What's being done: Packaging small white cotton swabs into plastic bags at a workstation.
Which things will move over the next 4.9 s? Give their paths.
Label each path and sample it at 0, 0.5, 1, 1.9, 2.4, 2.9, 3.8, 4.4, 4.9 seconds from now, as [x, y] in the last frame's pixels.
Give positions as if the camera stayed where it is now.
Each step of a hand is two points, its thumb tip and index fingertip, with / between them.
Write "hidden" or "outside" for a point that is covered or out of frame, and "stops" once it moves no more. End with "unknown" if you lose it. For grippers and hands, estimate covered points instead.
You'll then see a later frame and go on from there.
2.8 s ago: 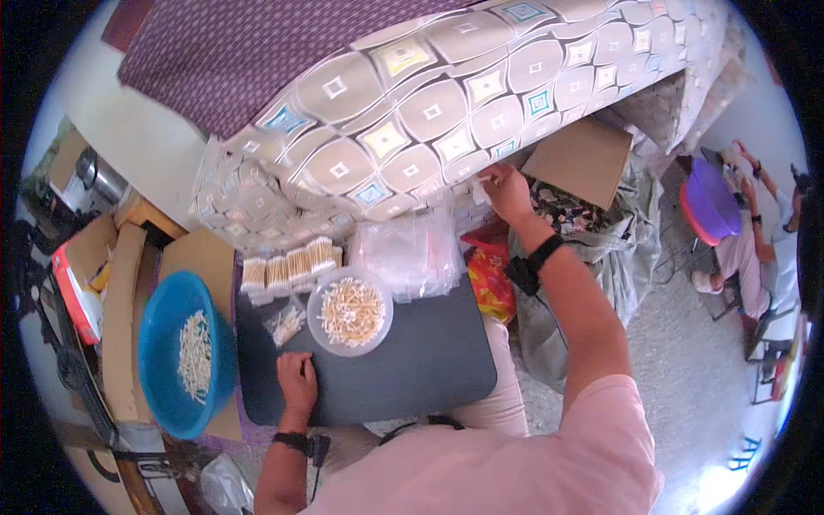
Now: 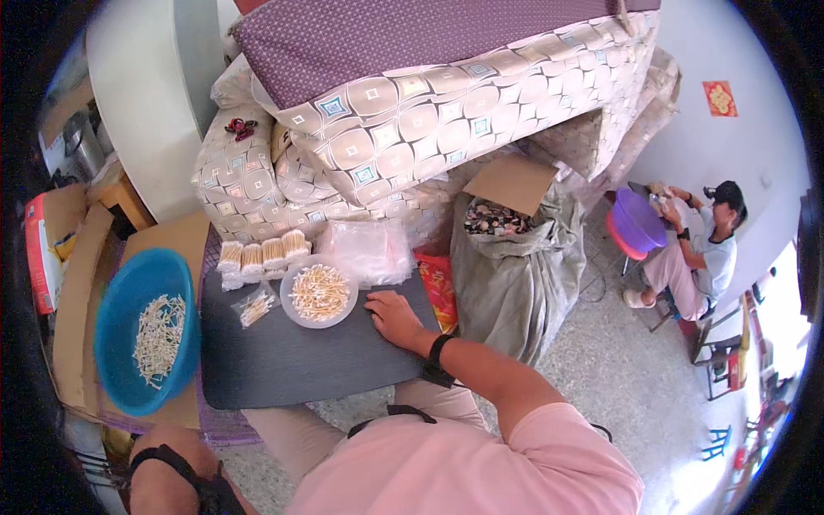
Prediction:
right hand: [374, 318]/[368, 306] [369, 320]/[362, 308] [379, 306]/[372, 297] [363, 315]/[355, 305] [367, 326]/[358, 316] [363, 331]/[355, 321] [342, 313]/[340, 314] [346, 315]/[346, 313] [346, 344]/[347, 338]

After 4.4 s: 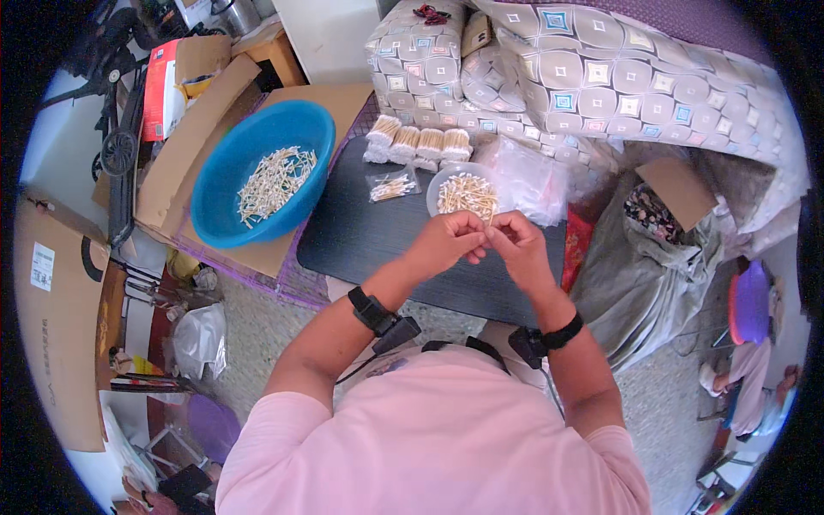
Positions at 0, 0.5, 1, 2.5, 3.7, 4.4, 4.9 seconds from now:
translucent white bowl of cotton swabs: [465, 197] [465, 197] [466, 205] [468, 223] stops
small bunch of cotton swabs: [482, 233] [466, 240] [416, 245] [433, 247] [435, 244] [427, 235] [419, 236]
left hand: [483, 237]/[484, 237] [468, 242]/[473, 244] [431, 248]/[433, 250] [450, 247]/[446, 241] [463, 244]/[469, 244] [441, 228]/[459, 240] [438, 228]/[452, 230]
right hand: [489, 231]/[491, 229] [473, 259]/[477, 254] [476, 261]/[475, 239] [481, 251]/[479, 238] [476, 256]/[477, 257] [482, 245]/[482, 236] [484, 220]/[484, 213]

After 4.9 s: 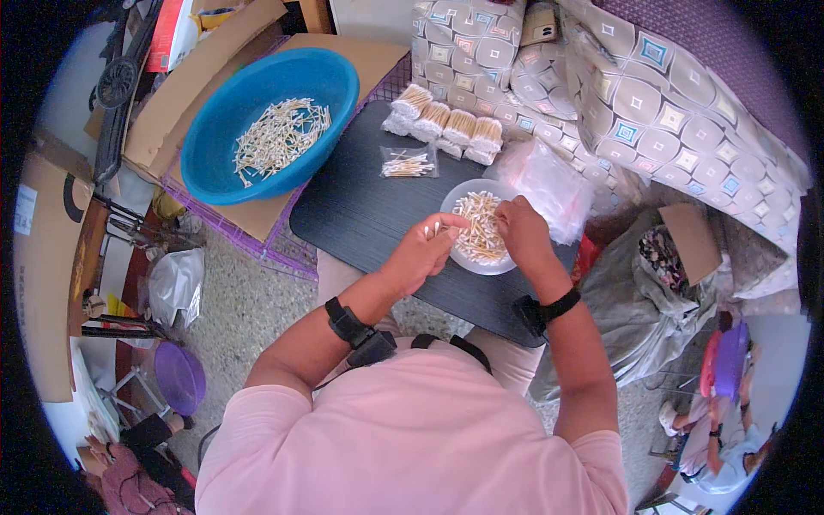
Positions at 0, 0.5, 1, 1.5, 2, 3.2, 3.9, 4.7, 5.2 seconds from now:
small bunch of cotton swabs: [431, 229] [428, 228] [448, 228] [439, 228] [454, 250] [404, 201] [426, 225] [447, 209] [454, 247]
left hand: [455, 226]/[468, 230] [454, 224]/[468, 226] [484, 231]/[491, 231] [478, 232]/[476, 236] [486, 264]/[482, 260] [418, 201]/[426, 210] [432, 222]/[435, 220] [474, 210]/[487, 217] [480, 261]/[477, 264]
right hand: [501, 223]/[501, 216] [496, 220]/[499, 216] [483, 248]/[480, 250] [503, 248]/[502, 243] [488, 259]/[488, 259] [497, 233]/[496, 218] [489, 218]/[486, 210] [482, 248]/[480, 244] [497, 248]/[496, 243]

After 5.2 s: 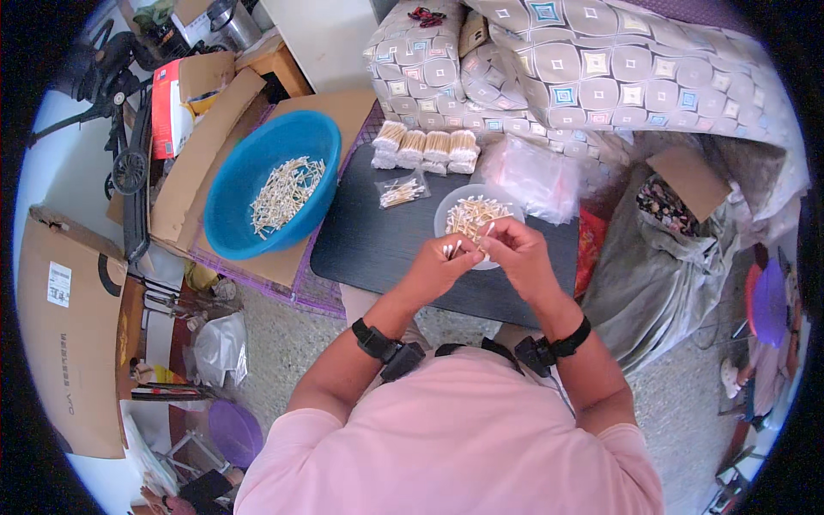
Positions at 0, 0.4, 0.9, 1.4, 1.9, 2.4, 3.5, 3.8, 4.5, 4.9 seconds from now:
small bunch of cotton swabs: [451, 250] [442, 240] [422, 233] [415, 230] [428, 238] [411, 228] [457, 254] [456, 244] [417, 221] [415, 230]
left hand: [478, 257]/[476, 260] [473, 246]/[478, 235] [438, 224]/[456, 238] [422, 225]/[426, 219] [432, 234]/[436, 230] [423, 223]/[428, 221] [482, 264]/[476, 265] [479, 254]/[482, 242] [430, 217]/[447, 225] [421, 227]/[425, 224]
right hand: [485, 239]/[484, 235] [476, 255]/[476, 254] [484, 260]/[485, 252] [507, 220]/[504, 209] [496, 215]/[496, 210] [491, 233]/[493, 232] [484, 253]/[482, 251] [478, 259]/[476, 256] [503, 244]/[504, 233] [517, 218]/[514, 204]

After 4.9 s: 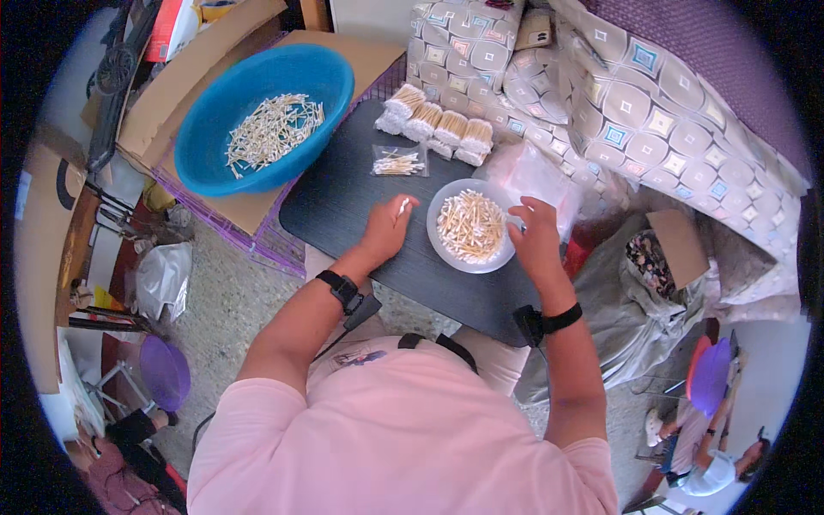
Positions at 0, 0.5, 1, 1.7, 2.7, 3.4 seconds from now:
small bunch of cotton swabs: [403, 207] [413, 218] [395, 204] [445, 238] [446, 236] [393, 191]
left hand: [410, 206]/[415, 204] [417, 217]/[422, 212] [415, 204]/[418, 204] [464, 247]/[464, 253] [463, 240]/[469, 247] [405, 191]/[414, 198]
right hand: [512, 228]/[514, 213] [506, 217]/[509, 211] [507, 238]/[508, 234] [490, 255]/[493, 253] [463, 272]/[465, 266] [471, 265]/[474, 257]

